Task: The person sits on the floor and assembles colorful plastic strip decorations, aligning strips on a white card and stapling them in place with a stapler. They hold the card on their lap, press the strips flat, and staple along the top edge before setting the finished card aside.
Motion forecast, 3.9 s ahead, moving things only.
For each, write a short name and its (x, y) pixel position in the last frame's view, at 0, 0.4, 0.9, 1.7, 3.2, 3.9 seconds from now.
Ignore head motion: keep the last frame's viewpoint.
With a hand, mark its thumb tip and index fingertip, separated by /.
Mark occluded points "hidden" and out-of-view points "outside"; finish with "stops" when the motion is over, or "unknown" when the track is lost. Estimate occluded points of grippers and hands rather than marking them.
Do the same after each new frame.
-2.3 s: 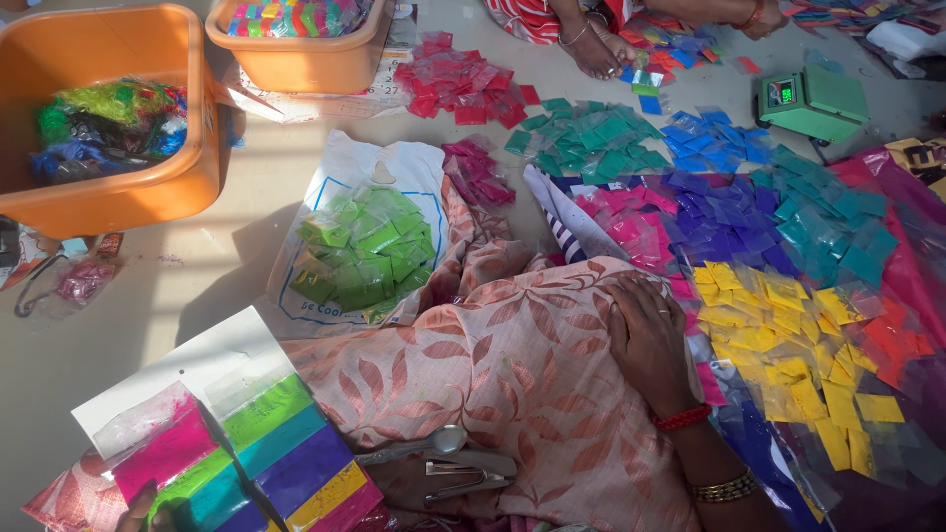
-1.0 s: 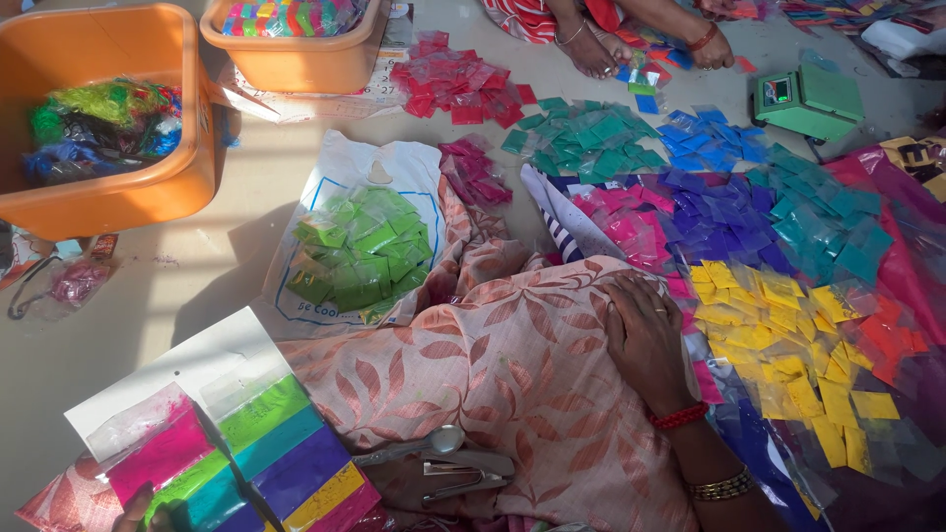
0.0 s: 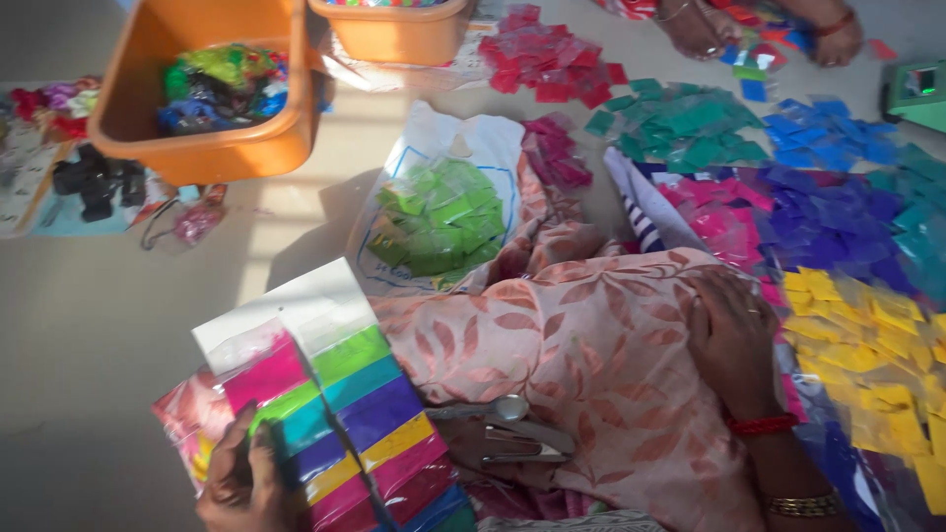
white card with rows of colorful packets: (347, 440) (363, 430) (360, 433) (360, 434) (352, 417) (349, 424)
left hand: (262, 431)/(250, 409) (272, 418)/(257, 394) (271, 421)/(253, 389) (270, 423)/(249, 394) (261, 402)/(226, 373) (257, 413)/(225, 382)
right hand: (698, 304)/(694, 279) (709, 299)/(706, 288) (711, 300)/(708, 292) (712, 305)/(708, 293) (719, 304)/(721, 298) (714, 300)/(709, 291)

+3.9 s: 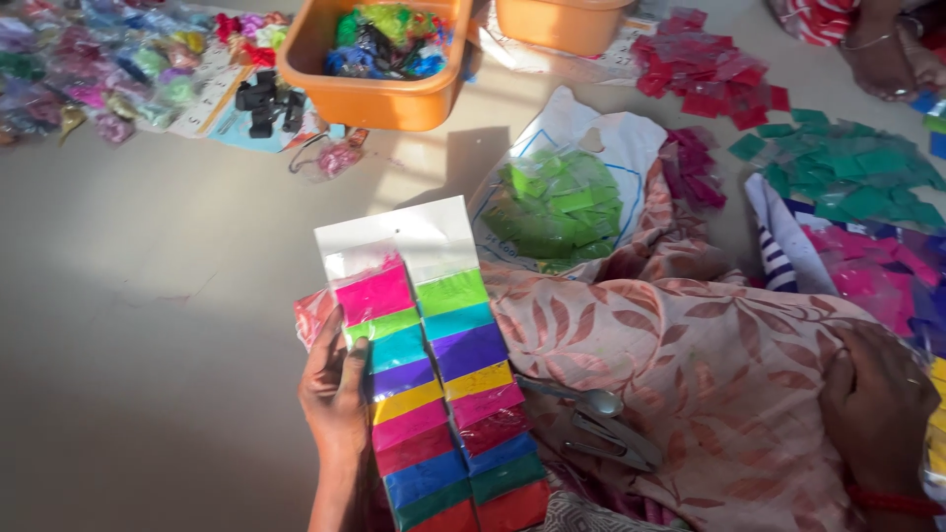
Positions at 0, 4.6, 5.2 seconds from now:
left hand: (364, 346)/(341, 310) (360, 364)/(339, 328) (377, 350)/(354, 313)
right hand: (851, 353)/(845, 342) (576, 333)/(561, 330) (597, 332)/(574, 324)

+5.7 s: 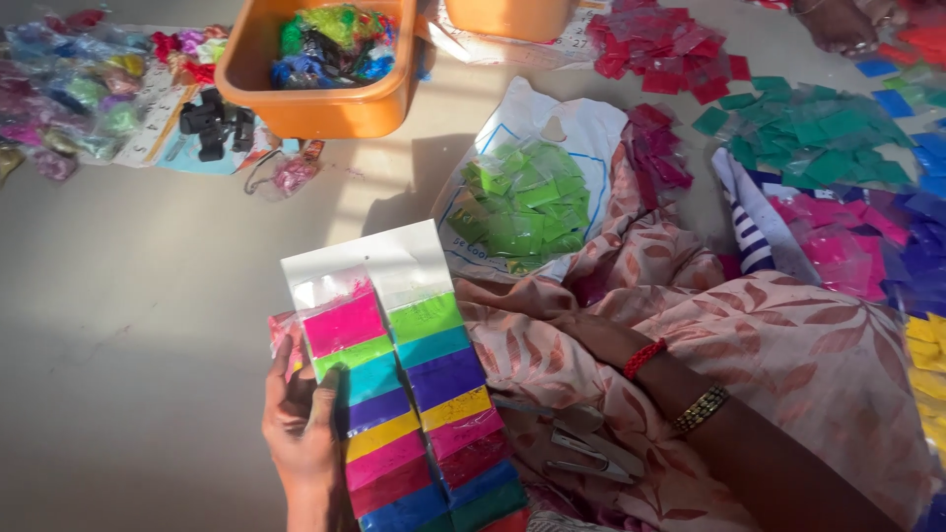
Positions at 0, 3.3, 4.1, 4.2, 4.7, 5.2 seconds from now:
white card with rows of colorful packets: (414, 402) (410, 421) (420, 435) stops
clear packet of pink powder: hidden (690, 195) (554, 234) (500, 266) (397, 312) (402, 316)
left hand: (334, 376)/(297, 337) (336, 391)/(332, 383) (318, 361)/(318, 354) (314, 364)/(314, 355) stops
right hand: (565, 335)/(543, 324) (706, 184)/(703, 178) (580, 206)/(568, 201) (514, 232)/(501, 230) (379, 288)/(376, 292) (387, 287)/(376, 291)

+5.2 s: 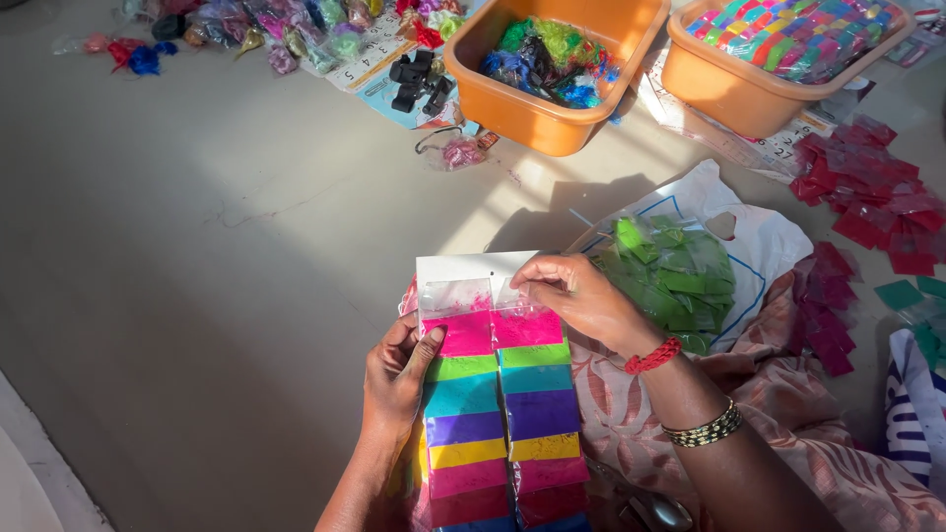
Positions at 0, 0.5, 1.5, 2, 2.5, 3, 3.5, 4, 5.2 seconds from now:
left hand: (440, 333)/(445, 320) (485, 362)/(471, 314) (524, 391)/(514, 344) (526, 391)/(516, 344) (424, 301)/(395, 268) (514, 287)/(507, 267) (514, 296)/(512, 275) (514, 299)/(514, 262) (450, 324)/(453, 306)
right hand: (528, 290)/(515, 288) (524, 289)/(518, 291) (552, 310)/(551, 297) (547, 315)/(550, 295) (552, 315)/(555, 293) (555, 314)/(560, 289) (556, 313)/(562, 289) (558, 311)/(562, 290) (569, 311)/(574, 293)

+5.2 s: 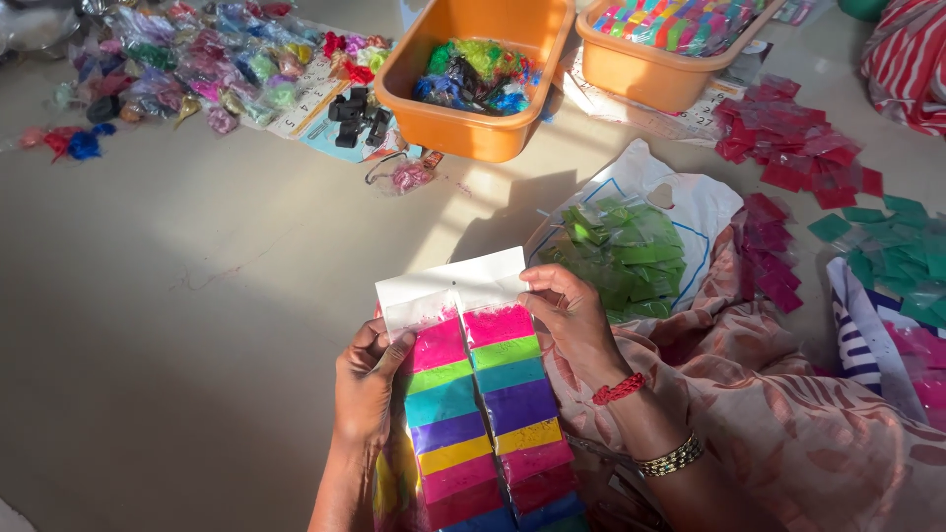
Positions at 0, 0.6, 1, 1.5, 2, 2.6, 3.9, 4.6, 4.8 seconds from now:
left hand: (408, 337)/(409, 320) (409, 338)/(415, 324) (432, 350)/(425, 319) (435, 351)/(427, 319) (425, 336)/(419, 305) (484, 286)/(474, 259) (480, 298)/(476, 259) stops
right hand: (521, 302)/(522, 284) (529, 298)/(527, 288) (529, 299)/(527, 288) (531, 297)/(528, 286) (528, 301)/(534, 269) (531, 301)/(537, 269) (559, 304)/(564, 279) (622, 518)/(630, 454) (638, 517)/(647, 457)

